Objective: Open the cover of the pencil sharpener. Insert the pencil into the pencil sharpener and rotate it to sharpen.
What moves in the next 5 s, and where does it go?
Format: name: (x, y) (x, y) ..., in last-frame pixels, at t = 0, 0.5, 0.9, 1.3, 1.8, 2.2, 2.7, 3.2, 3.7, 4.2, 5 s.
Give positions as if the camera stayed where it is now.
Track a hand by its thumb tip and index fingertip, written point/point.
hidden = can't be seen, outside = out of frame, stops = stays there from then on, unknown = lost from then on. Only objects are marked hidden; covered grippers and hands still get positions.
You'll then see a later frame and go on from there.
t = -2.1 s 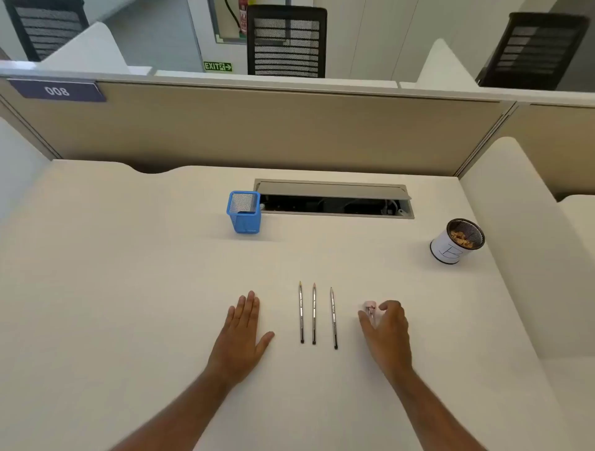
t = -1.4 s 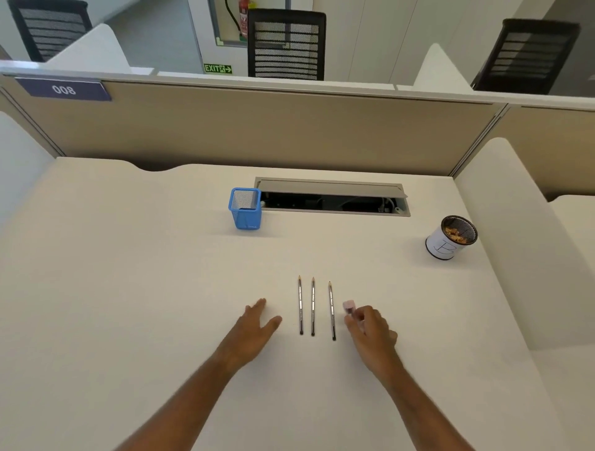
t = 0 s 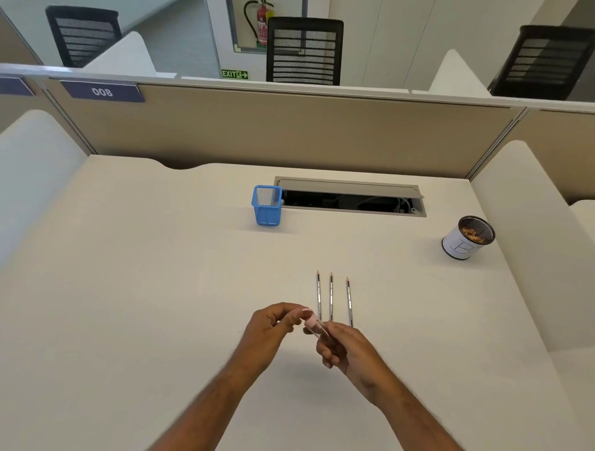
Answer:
pink and clear pencil sharpener: (317, 327) (317, 328) (305, 329) (290, 330) (281, 320) (279, 306) (279, 292) (280, 291) (283, 294) stops
silver and black pencil: (350, 304) (350, 304) (350, 304) (349, 303) (347, 305) (341, 299) (331, 297) (329, 294) (329, 296) (333, 292) (330, 300)
left hand: (297, 308)/(309, 309) (308, 316)/(321, 322) (303, 322)/(305, 315) (293, 320)/(290, 318) (295, 318)/(284, 315) (289, 303)/(284, 299) (285, 296)/(286, 283) (288, 295)/(290, 281) (291, 297)/(293, 283) (291, 305)/(289, 289) (289, 307)/(289, 290)
right hand: (330, 320)/(306, 331) (328, 324)/(305, 338) (330, 322)/(321, 342) (349, 316)/(361, 330) (355, 321)/(362, 326) (356, 315)/(354, 317) (356, 307)/(352, 306) (356, 299)/(351, 298) (357, 300)/(352, 298) (353, 294)/(349, 290) (354, 297)/(350, 307)

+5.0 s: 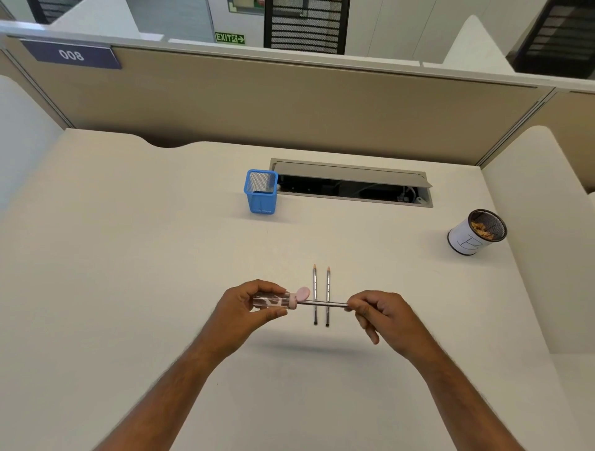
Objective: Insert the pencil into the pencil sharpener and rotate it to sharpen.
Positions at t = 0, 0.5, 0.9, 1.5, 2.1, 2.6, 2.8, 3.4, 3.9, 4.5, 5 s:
right hand: (353, 301)/(348, 312) (350, 301)/(347, 297) (356, 291)/(354, 311) (352, 299)/(346, 296) (351, 300)/(348, 285) (357, 292)/(354, 315) (353, 294)/(343, 292) (354, 294)/(353, 314) (353, 303)/(349, 297) (354, 298)/(347, 292) (355, 296)/(348, 312)

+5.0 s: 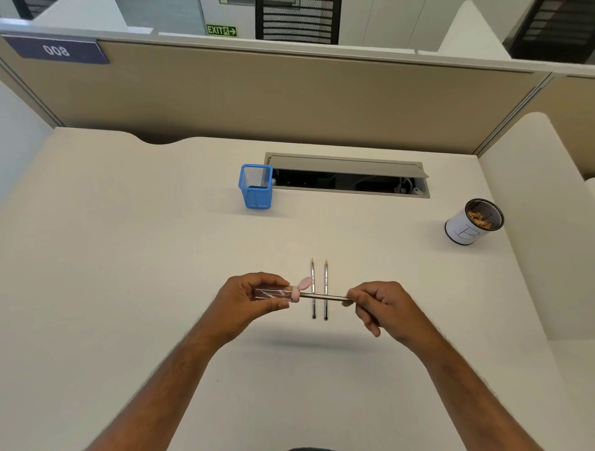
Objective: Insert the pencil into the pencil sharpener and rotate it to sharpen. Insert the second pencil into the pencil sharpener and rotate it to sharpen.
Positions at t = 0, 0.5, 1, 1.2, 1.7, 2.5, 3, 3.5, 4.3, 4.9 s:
pink and clear pencil sharpener: (277, 294) (273, 291) (275, 297) (275, 294) (274, 297) (271, 296) (259, 295) (266, 306) stops
silver and black pencil: (329, 298) (326, 292) (328, 298) (328, 295) (327, 301) (332, 308) (341, 304) (358, 295) (353, 289) (356, 288)
left hand: (284, 305)/(285, 286) (282, 301)/(282, 282) (282, 306)/(283, 288) (283, 304)/(284, 286) (282, 306)/(283, 288) (279, 306)/(282, 287) (266, 303)/(264, 288) (277, 312)/(272, 301) (278, 309)/(272, 300) (276, 312)/(271, 304)
right hand: (352, 289)/(345, 305) (350, 298)/(344, 294) (349, 297)/(340, 288) (350, 300)/(347, 295) (354, 293)/(340, 299) (353, 303)/(350, 323) (358, 318)/(358, 329) (360, 304)/(367, 315) (351, 298)/(364, 305) (355, 295)/(367, 304)

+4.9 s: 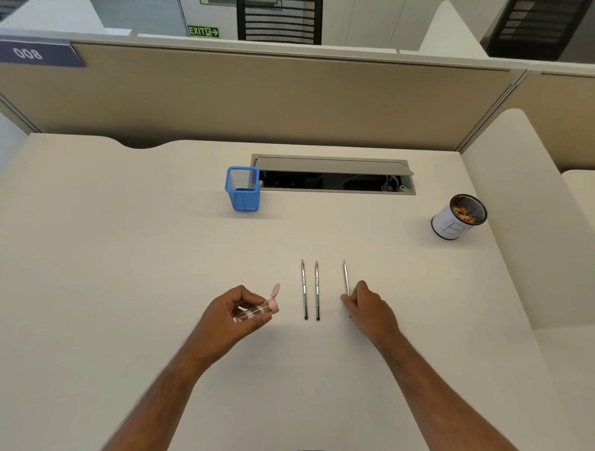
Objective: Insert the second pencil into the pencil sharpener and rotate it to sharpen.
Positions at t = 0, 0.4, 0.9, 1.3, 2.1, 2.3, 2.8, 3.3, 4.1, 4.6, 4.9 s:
pink and clear pencil sharpener: (257, 312) (257, 312) (259, 309) (260, 308) (249, 308) (247, 311) (246, 323) (249, 328) stops
silver and black pencil: (317, 291) (317, 291) (317, 291) (314, 297) (312, 319) (313, 323) (312, 330) (311, 336) (311, 333) (310, 342) (312, 337)
left hand: (267, 315)/(262, 308) (269, 315)/(263, 307) (267, 315)/(265, 302) (267, 318)/(265, 302) (258, 313)/(257, 297) (255, 317)/(255, 303) (258, 327)/(255, 314) (259, 337)/(258, 321) stops
right hand: (346, 294)/(358, 302) (336, 293)/(350, 302) (318, 303)/(329, 312) (330, 316)/(332, 320) (342, 323)/(338, 319) (343, 323)/(338, 318) (341, 330)/(336, 325) (338, 331)/(333, 326) (336, 328)/(332, 327) (340, 316)/(328, 340) (338, 332)/(334, 326)

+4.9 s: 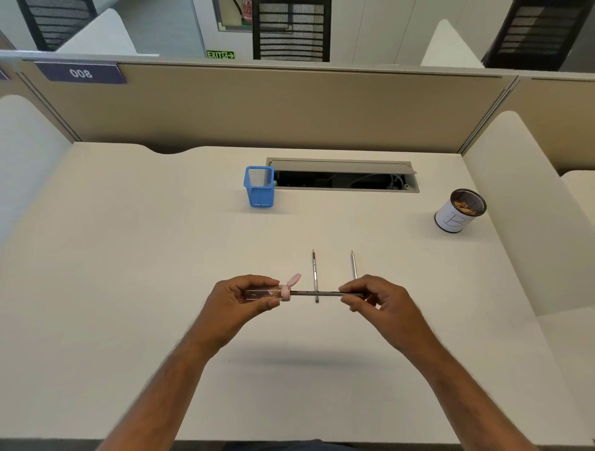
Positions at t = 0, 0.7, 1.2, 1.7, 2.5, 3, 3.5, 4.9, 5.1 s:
pink and clear pencil sharpener: (268, 293) (274, 296) (276, 297) (271, 298) (274, 298) stops
silver and black pencil: (323, 294) (328, 301) (327, 303) (324, 303) (325, 302) (328, 301) (326, 307) stops
right hand: (345, 299)/(342, 293) (342, 305)/(339, 296) (346, 296)/(338, 312) (338, 306)/(335, 311) (339, 300)/(335, 310) (335, 305)/(338, 304) (339, 298)/(331, 311) (333, 302)/(328, 312) (331, 307)/(332, 311)

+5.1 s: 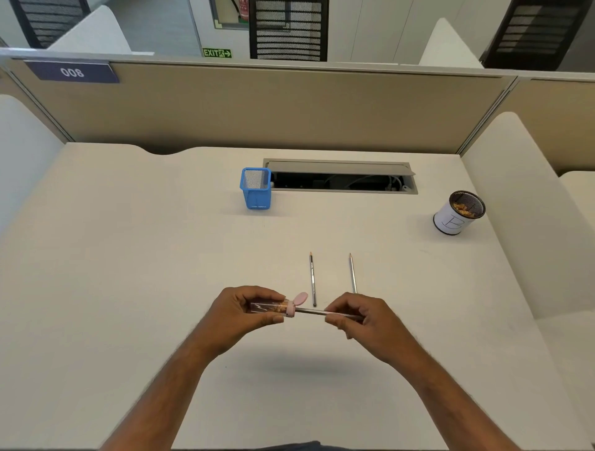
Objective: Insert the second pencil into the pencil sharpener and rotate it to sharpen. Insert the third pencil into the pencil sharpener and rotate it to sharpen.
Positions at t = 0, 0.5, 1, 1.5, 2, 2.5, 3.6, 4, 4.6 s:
pink and clear pencil sharpener: (273, 308) (255, 299) (256, 309) (249, 313) (244, 312) (243, 305) (258, 305) (276, 299) (281, 307)
silver and black pencil: (324, 313) (329, 315) (332, 304) (334, 289) (332, 273) (333, 276) stops
silver and black pencil: (312, 279) (312, 279) (312, 279) (312, 279) (312, 279) (312, 279) (314, 301) (333, 306) (336, 311)
left hand: (280, 319)/(282, 298) (264, 310)/(267, 292) (266, 319)/(266, 302) (258, 322)/(259, 307) (254, 321)/(254, 306) (253, 315)/(254, 298) (267, 316)/(268, 298) (284, 308)/(284, 292) (289, 316)/(293, 300)
right hand: (329, 314)/(329, 318) (342, 311)/(338, 328) (337, 317)/(341, 321) (329, 297)/(339, 296) (328, 278)/(337, 280) (326, 278)/(335, 281) (329, 314)/(329, 313) (348, 313)/(349, 312) (354, 302)/(352, 322)

